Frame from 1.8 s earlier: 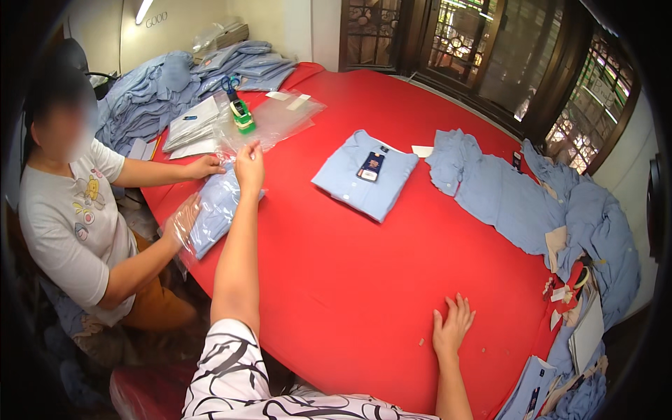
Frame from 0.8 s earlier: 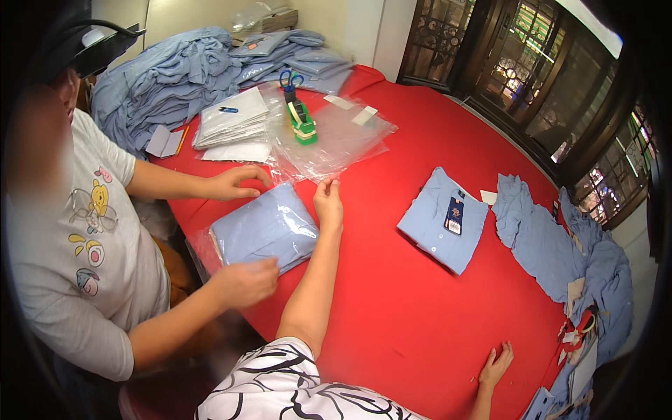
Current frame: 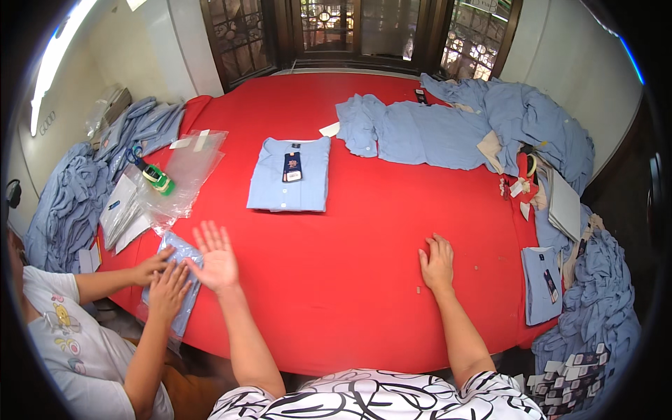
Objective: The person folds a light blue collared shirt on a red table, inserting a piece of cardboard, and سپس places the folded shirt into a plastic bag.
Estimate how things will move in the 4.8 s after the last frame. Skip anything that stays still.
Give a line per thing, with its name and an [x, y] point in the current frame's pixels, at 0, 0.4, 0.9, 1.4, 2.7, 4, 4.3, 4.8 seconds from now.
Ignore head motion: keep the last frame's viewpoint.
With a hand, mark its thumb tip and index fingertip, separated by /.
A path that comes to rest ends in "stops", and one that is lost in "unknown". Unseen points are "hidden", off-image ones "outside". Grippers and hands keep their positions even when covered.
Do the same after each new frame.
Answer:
light blue long-sleeved shirt: [436, 134] [436, 134] [436, 134] [429, 136] [404, 241] stops
stack of folded blue shirts: [290, 174] [290, 174] [280, 177] [225, 184] [213, 184] stops
yellow pencil: [97, 250] [97, 250] [97, 250] [97, 250] [289, 294] [549, 216] stops
left hand: [183, 256]/[196, 227] [238, 253]/[250, 237] [260, 190]/[251, 192] [202, 207]/[197, 213] [317, 296]/[308, 289] [388, 299]/[385, 277] stops
right hand: [422, 252]/[430, 241] [417, 252]/[423, 241] [415, 257]/[419, 243] [422, 166]/[422, 164] [487, 269]/[493, 270] [530, 208]/[524, 213] stops

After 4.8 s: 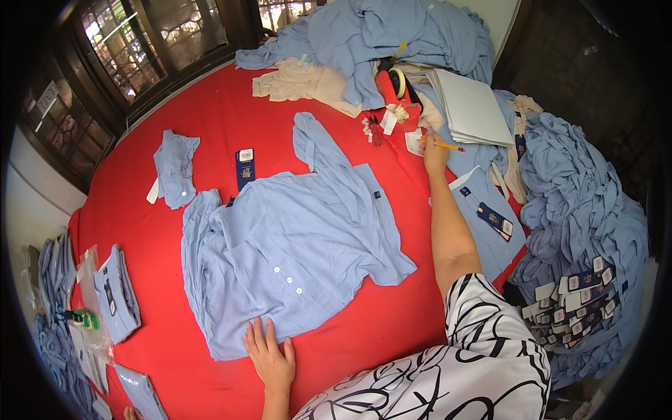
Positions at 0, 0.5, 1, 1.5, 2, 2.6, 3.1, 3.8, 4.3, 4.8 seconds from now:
light blue long-sleeved shirt: [292, 246] [292, 246] [292, 246] [292, 246] [292, 246] [292, 246] [284, 273] [234, 245] [261, 233] [290, 280]
yellow pencil: [443, 145] [442, 144] [442, 144] [440, 144] [378, 122] [353, 133] stops
right hand: [428, 132]/[422, 137] [428, 133]/[422, 141] [428, 132]/[422, 141] [424, 136]/[421, 142] [381, 138]/[389, 142] [331, 183]/[337, 179] [343, 236]/[350, 213] outside [471, 203]/[466, 186] [465, 265]/[464, 251]

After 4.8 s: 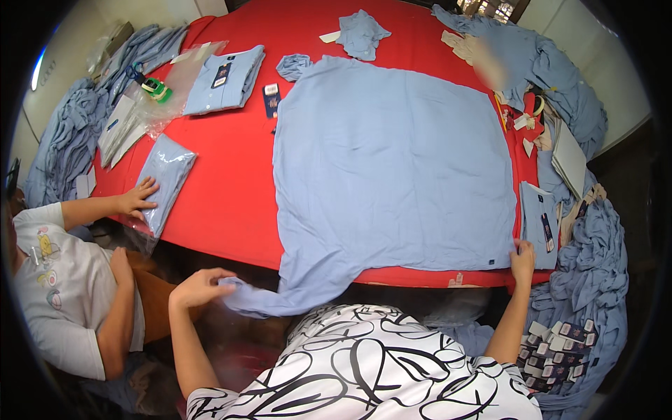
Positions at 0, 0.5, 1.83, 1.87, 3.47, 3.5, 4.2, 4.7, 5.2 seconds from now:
light blue long-sleeved shirt: [391, 168] [394, 176] [394, 176] [394, 176] [394, 176] [394, 176] [397, 185] [389, 201] [398, 207]
cardboard sheet: [569, 159] [569, 159] [566, 158] [567, 163] [320, 155] [319, 154] [311, 173] stops
left hand: [235, 284]/[232, 278] [255, 220]/[249, 214] [309, 64]/[304, 45] [312, 74]/[309, 55] [270, 172]/[261, 163] [278, 166]/[267, 156] [328, 163]/[305, 143] [309, 169]/[309, 141] [302, 167]/[299, 167]
right hand: [513, 250]/[517, 240] [484, 242]/[499, 232] [551, 147]/[556, 153] [556, 153]/[561, 159] [350, 124]/[348, 118] [350, 124]/[347, 118] [348, 98]/[344, 97] [321, 179]/[311, 169] [508, 169]/[508, 157]

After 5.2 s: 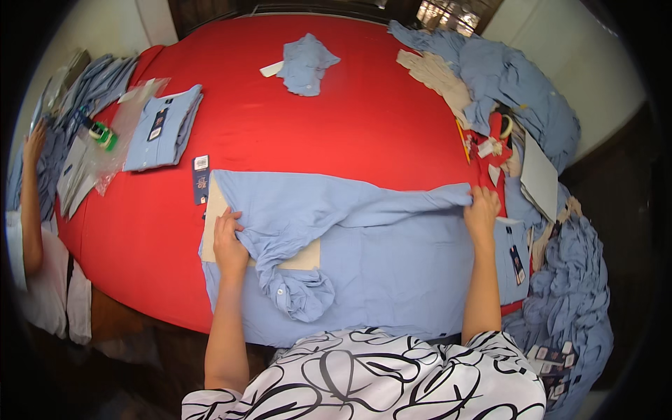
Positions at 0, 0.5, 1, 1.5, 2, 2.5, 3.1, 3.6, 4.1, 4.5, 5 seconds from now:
light blue long-sleeved shirt: [352, 252] [344, 252] [342, 253] [339, 255] [340, 254] [343, 249] [348, 229] [350, 228] [342, 230] [329, 229] [337, 224]
left hand: [240, 229]/[237, 231] [248, 237]/[243, 217] [254, 240]/[245, 230] [253, 240]/[243, 233] [260, 238]/[243, 216] [227, 205]/[242, 215] [244, 212]/[237, 203] [225, 204]/[219, 200] [232, 201]/[228, 194] [239, 204]/[236, 194] [232, 204]/[225, 203]
right hand: [470, 206]/[471, 193] [451, 207]/[464, 195] [368, 289]/[361, 274] [379, 289]/[376, 268] [413, 225]/[417, 217] [271, 332]/[268, 329] [421, 320]/[428, 313] [476, 200]/[478, 204] [458, 211]/[464, 201] [287, 118]/[268, 114] [391, 216]/[378, 209]

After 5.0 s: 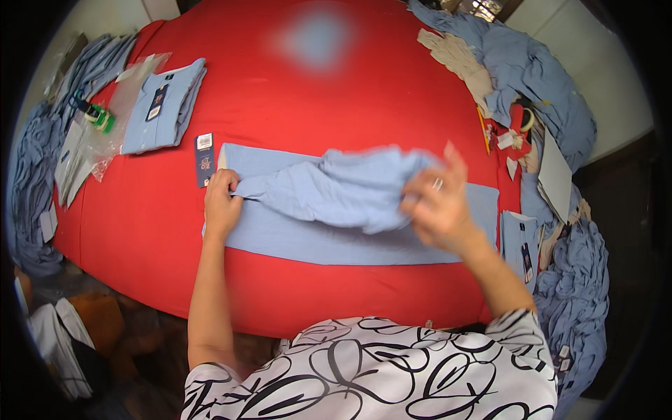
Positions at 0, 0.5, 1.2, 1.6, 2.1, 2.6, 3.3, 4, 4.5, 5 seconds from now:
light blue long-sleeved shirt: [352, 210] [358, 210] [328, 203] [326, 206] [331, 206] [330, 210] [342, 210] [337, 208] [338, 209] [345, 211]
left hand: [240, 187]/[232, 186] [255, 188]/[267, 166] [357, 222]/[356, 202] [353, 217]/[346, 199] [358, 130]/[354, 126] [204, 326]/[191, 321] [447, 171]/[433, 169] [420, 245]/[429, 237] [426, 201]/[443, 195] [440, 194]/[447, 191]
right hand: [416, 210]/[403, 203] [481, 235]/[495, 228] [377, 237]/[386, 215] [440, 212]/[441, 202] [437, 221]/[435, 208] [432, 222]/[429, 215] [440, 225]/[446, 223] [441, 212]/[439, 211] [440, 226]/[438, 213] [444, 218]/[438, 202]

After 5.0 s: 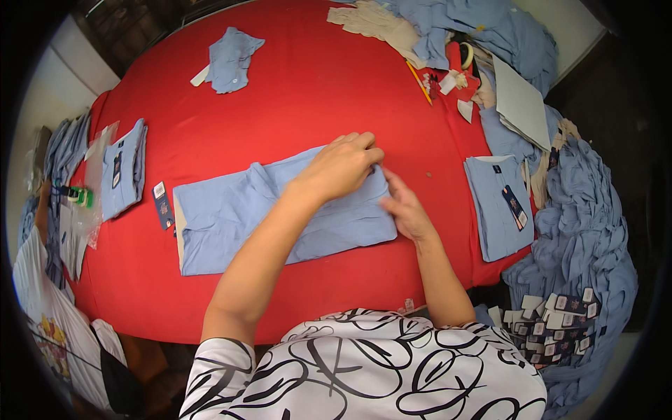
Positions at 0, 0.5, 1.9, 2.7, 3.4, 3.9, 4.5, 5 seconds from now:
light blue long-sleeved shirt: [286, 212] [283, 213] [245, 226] [247, 210] [261, 224] [262, 223] [284, 224] [234, 231]
left hand: [365, 166]/[372, 160] [311, 238]/[298, 213] [212, 238]/[224, 222] [202, 201]/[223, 189] [281, 193]/[300, 196] [311, 202]/[318, 203] [300, 240]/[283, 213] [185, 235]/[206, 219]
right hand: [381, 189]/[374, 174] [380, 195]/[372, 186] [294, 231]/[288, 222] [299, 203]/[282, 198] [328, 236]/[330, 226] [352, 220]/[347, 216] [391, 196]/[392, 166] [246, 217]/[231, 168]

